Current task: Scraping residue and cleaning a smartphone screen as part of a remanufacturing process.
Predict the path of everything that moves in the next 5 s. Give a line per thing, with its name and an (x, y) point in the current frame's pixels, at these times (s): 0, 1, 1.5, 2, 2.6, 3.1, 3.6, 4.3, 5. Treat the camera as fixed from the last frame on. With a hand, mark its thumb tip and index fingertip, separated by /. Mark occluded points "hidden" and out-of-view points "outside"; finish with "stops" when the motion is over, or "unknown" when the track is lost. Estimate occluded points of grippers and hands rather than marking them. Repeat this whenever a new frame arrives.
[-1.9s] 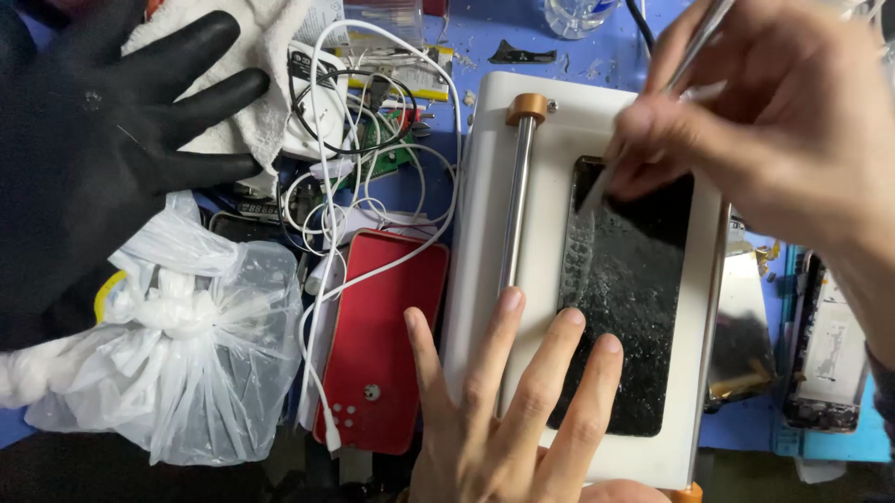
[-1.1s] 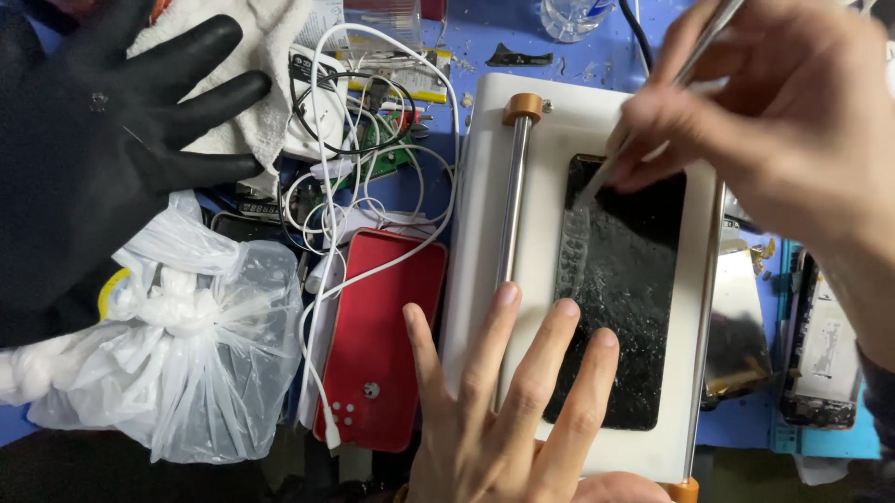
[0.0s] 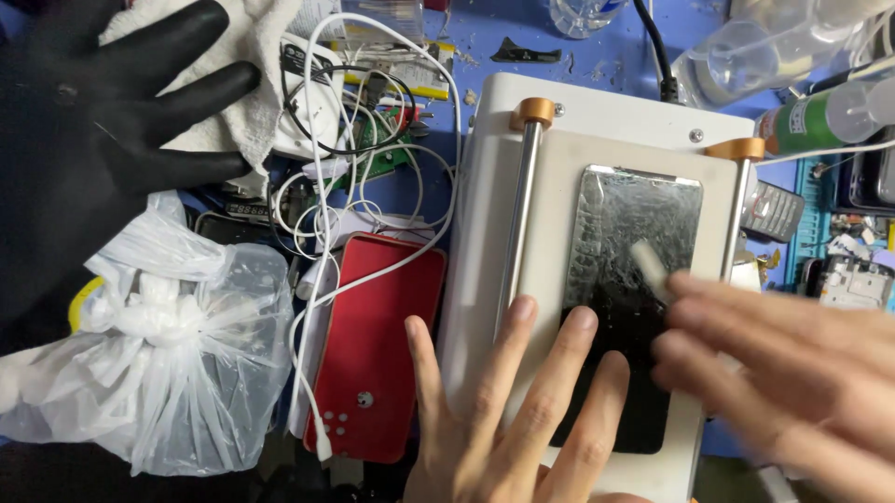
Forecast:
metal scraper tool with flat blade: (713, 384) (650, 385) (650, 381) (644, 382) (643, 390) (647, 394) (646, 386) (647, 383) (647, 374)
left hand: (649, 488)/(609, 362) (647, 482)/(578, 416) (662, 496)/(577, 410) (664, 502)/(573, 408) (654, 500)/(575, 406) (657, 502)/(577, 406) outside/(578, 405) (661, 502)/(579, 407) outside/(576, 400)
right hand: (696, 354)/(677, 307) (628, 386)/(606, 341) (629, 381)/(598, 324) (612, 370)/(587, 321) (614, 375)/(592, 319) (620, 378)/(598, 316) (615, 393)/(595, 316) (622, 349)/(598, 310) (614, 338)/(596, 305)

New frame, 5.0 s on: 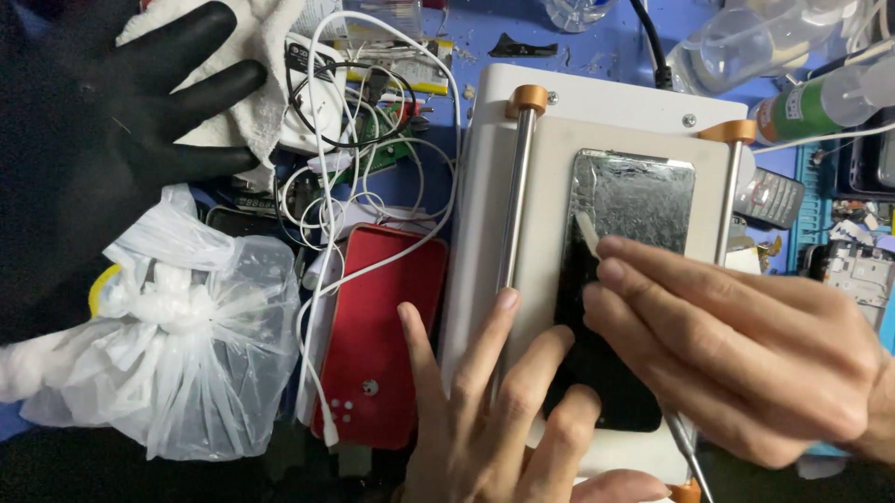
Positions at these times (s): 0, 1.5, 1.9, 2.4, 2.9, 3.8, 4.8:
metal scraper tool with flat blade: (643, 358) (715, 388) (673, 356) (653, 357) (669, 372) (687, 358) (654, 363)
left hand: (662, 490)/(576, 386) (622, 434)/(578, 382) (671, 486)/(581, 381) (662, 490)/(580, 388) (582, 395)/(553, 373) (573, 377)/(557, 366) (658, 463)/(578, 368)
right hand: (612, 324)/(594, 291) (684, 352)/(677, 312) (634, 315)/(615, 278) (617, 316)/(595, 287) (639, 320)/(623, 285) (654, 331)/(652, 293) (628, 308)/(608, 272)

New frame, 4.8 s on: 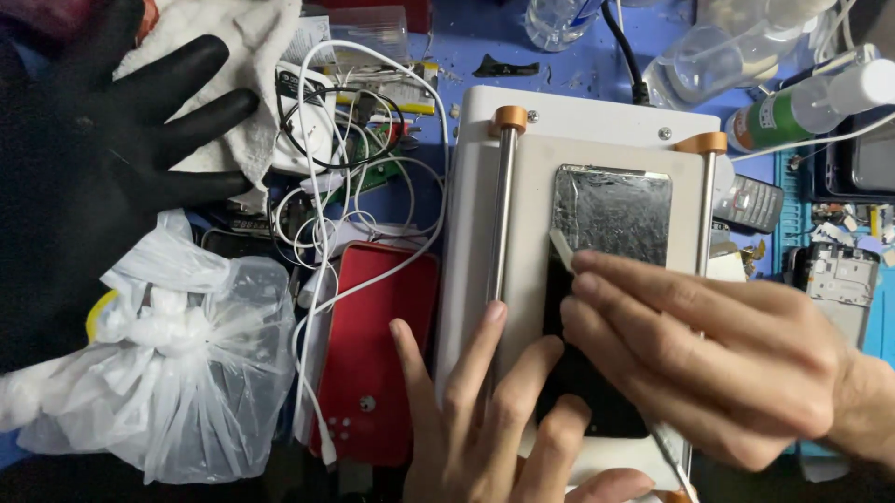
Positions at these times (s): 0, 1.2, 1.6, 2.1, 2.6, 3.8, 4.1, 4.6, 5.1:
metal scraper tool with flat blade: (628, 377) (614, 374) (627, 350) (630, 349) (626, 347) (656, 385) (680, 380) (690, 405) (665, 396)
left hand: (647, 479)/(566, 386) (642, 476)/(561, 385) (643, 478)/(560, 389) (642, 475)/(561, 390) (644, 478)/(561, 391) (556, 415)/(534, 393) (592, 443)/(536, 401) (635, 465)/(550, 397) (641, 476)/(559, 388)
right hand: (603, 326)/(581, 292) (583, 323)/(560, 293) (585, 318)/(562, 285) (583, 311)/(564, 283) (587, 313)/(565, 277) (628, 322)/(611, 290) (649, 331)/(630, 292) (652, 346)/(639, 309) (630, 339)/(622, 311)

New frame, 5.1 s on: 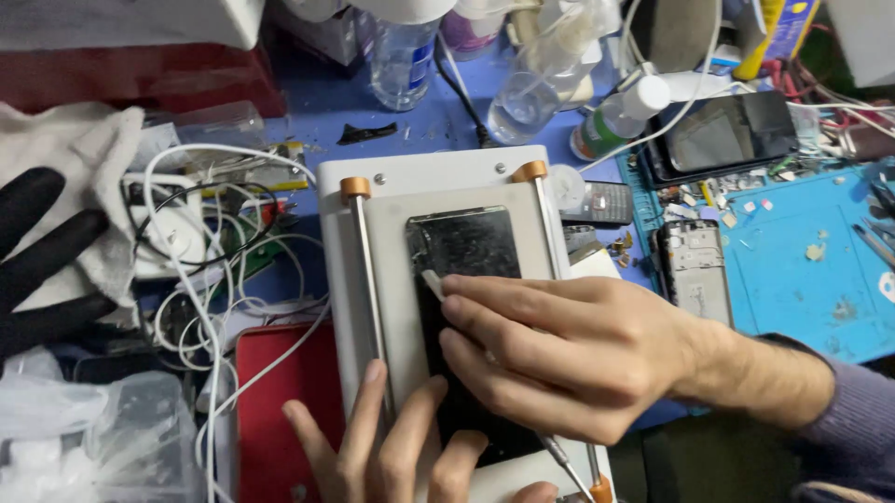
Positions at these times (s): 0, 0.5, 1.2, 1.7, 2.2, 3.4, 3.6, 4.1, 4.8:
metal scraper tool with flat blade: (512, 393) (494, 389) (492, 360) (495, 361) (493, 372) (489, 395) (489, 379) (493, 374) (496, 390)
left hand: (551, 473)/(464, 410) (538, 480)/(459, 426) (527, 483)/(455, 426) (535, 486)/(455, 434) (535, 485)/(459, 429) (540, 484)/(470, 420) (540, 486)/(464, 425) (539, 488)/(461, 430) (545, 487)/(467, 424)
right hand: (479, 351)/(464, 329) (468, 348)/(437, 324) (468, 326)/(432, 305) (468, 326)/(433, 300) (462, 343)/(429, 314) (467, 359)/(434, 331) (465, 349)/(436, 321) (460, 344)/(429, 313) (465, 336)/(435, 308)

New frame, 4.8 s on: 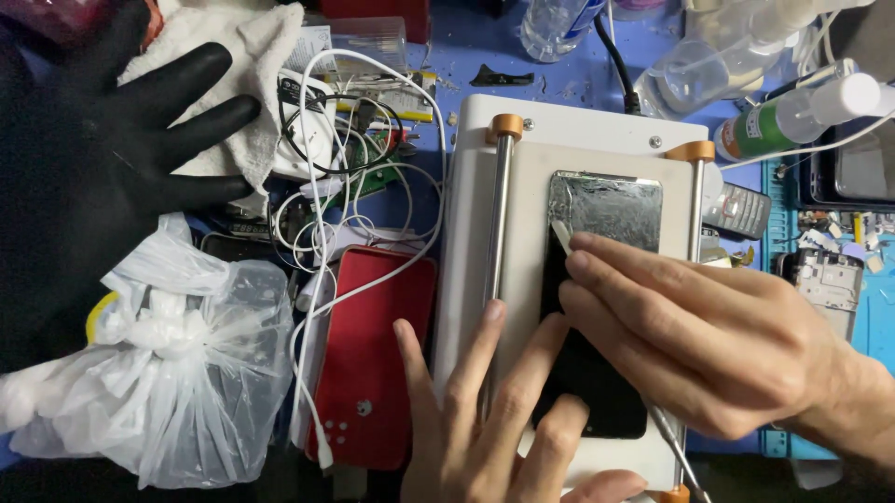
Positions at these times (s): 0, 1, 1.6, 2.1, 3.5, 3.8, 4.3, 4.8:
metal scraper tool with flat blade: (633, 367) (627, 367) (657, 360) (651, 346) (628, 334) (621, 337) (627, 332) (637, 333)
left hand: (645, 477)/(563, 392) (629, 476)/(545, 399) (641, 473)/(558, 394) (646, 470)/(565, 387) (628, 462)/(553, 389) stops
right hand: (602, 301)/(578, 263) (608, 312)/(592, 276) (628, 321)/(616, 281) (606, 299)/(579, 263) (594, 284)/(563, 248) (593, 290)/(564, 249) stops

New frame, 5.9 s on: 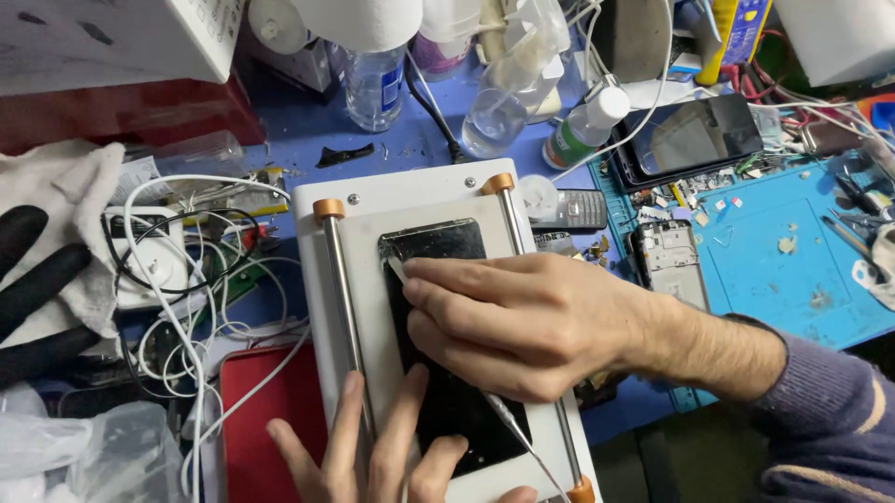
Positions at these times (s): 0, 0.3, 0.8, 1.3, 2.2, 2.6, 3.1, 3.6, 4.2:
metal scraper tool with flat blade: (480, 380) (481, 381) (471, 381) (471, 362) (468, 372) (468, 363) (471, 356) (472, 364) (460, 377)
left hand: (527, 478)/(448, 429) (529, 477)/(446, 428) (526, 481)/(446, 433) (514, 482)/(442, 427) (504, 483)/(441, 429) (511, 489)/(439, 438) (515, 486)/(445, 428) (515, 486)/(445, 429) (508, 482)/(446, 430)
right hand: (456, 352)/(430, 318) (457, 352)/(430, 321) (448, 348)/(415, 311) (437, 324)/(401, 298) (436, 323)/(403, 301) (438, 322)/(401, 302) (436, 316)/(401, 296) (440, 324)/(402, 301) (436, 337)/(403, 315)

